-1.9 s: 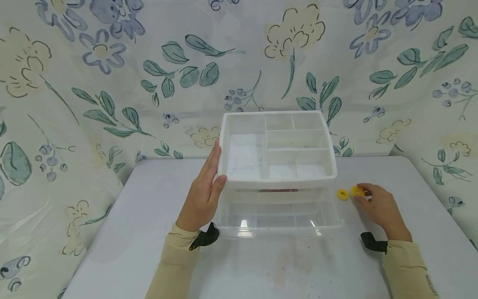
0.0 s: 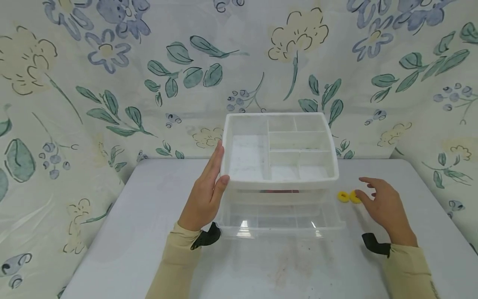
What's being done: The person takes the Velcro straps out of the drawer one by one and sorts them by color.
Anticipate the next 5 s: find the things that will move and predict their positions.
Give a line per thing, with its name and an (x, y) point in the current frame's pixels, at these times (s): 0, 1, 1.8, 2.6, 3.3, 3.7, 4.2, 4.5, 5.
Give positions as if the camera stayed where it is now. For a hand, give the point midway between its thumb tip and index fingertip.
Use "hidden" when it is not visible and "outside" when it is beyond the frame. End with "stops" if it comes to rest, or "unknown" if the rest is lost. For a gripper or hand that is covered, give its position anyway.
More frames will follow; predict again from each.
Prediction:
right hand: (343, 187) (340, 180) (328, 193) (302, 218) (282, 234) (276, 237) (272, 239) (272, 238) (271, 233)

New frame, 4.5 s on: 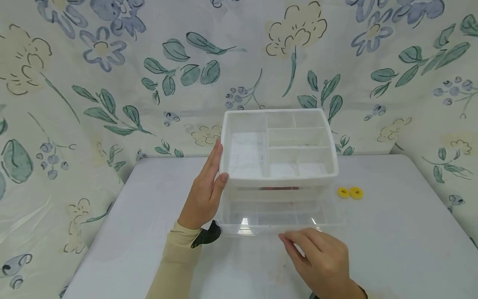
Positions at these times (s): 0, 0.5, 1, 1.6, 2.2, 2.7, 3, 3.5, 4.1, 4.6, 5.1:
clear plastic drawer with dividers: (280, 211) (279, 210) (279, 207) (279, 203) (279, 198) (279, 193) stops
right hand: (271, 236) (270, 231) (270, 225) (270, 217) (268, 204) (268, 199) (268, 197) (267, 195) (269, 201) (270, 210) (263, 219)

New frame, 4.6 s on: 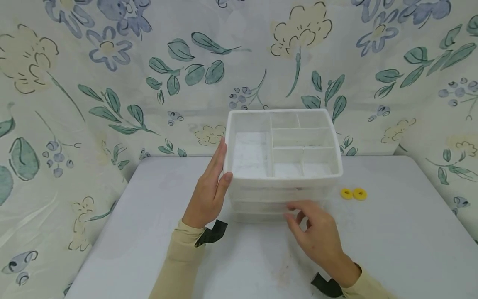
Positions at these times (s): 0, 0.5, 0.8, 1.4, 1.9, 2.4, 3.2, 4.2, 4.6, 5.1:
right hand: (273, 210) (266, 219) (262, 221) (263, 214) (260, 213) (261, 213) (261, 219) (264, 230) (264, 235) (263, 240)

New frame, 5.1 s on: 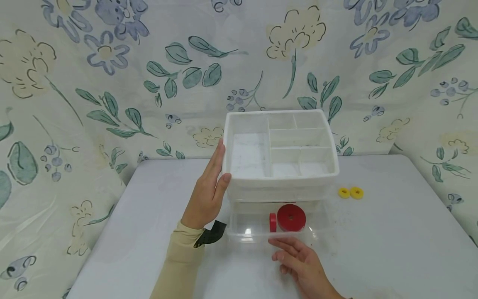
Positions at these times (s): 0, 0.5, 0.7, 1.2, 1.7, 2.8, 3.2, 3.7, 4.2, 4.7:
right hand: (262, 240) (263, 247) (263, 247) (261, 252) (262, 261) (269, 256) (276, 240) (280, 222) (278, 216) (279, 221)

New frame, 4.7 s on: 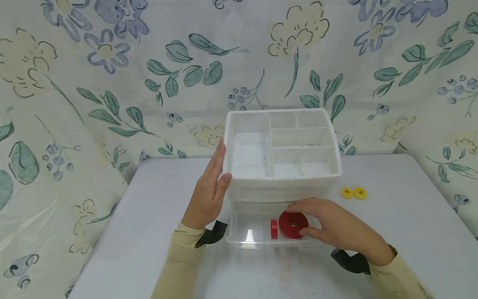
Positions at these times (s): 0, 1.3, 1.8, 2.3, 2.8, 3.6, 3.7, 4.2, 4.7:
large red Velcro roll: (294, 224) (293, 224) (292, 223) (291, 221) (293, 222) (305, 219) (307, 218) (320, 218) (335, 216)
right hand: (280, 221) (278, 225) (278, 224) (277, 224) (280, 221) (293, 220) (296, 220) (309, 219) (323, 218)

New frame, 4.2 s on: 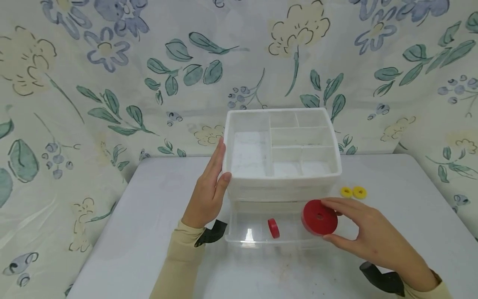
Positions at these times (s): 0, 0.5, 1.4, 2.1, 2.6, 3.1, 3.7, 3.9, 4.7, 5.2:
large red Velcro roll: (320, 218) (335, 216) (350, 209) (349, 203) (346, 207) (346, 208) (344, 209) stops
right hand: (308, 219) (323, 218) (337, 209) (337, 204) (332, 207) (332, 208) (331, 210) (331, 211) (330, 211) (334, 203)

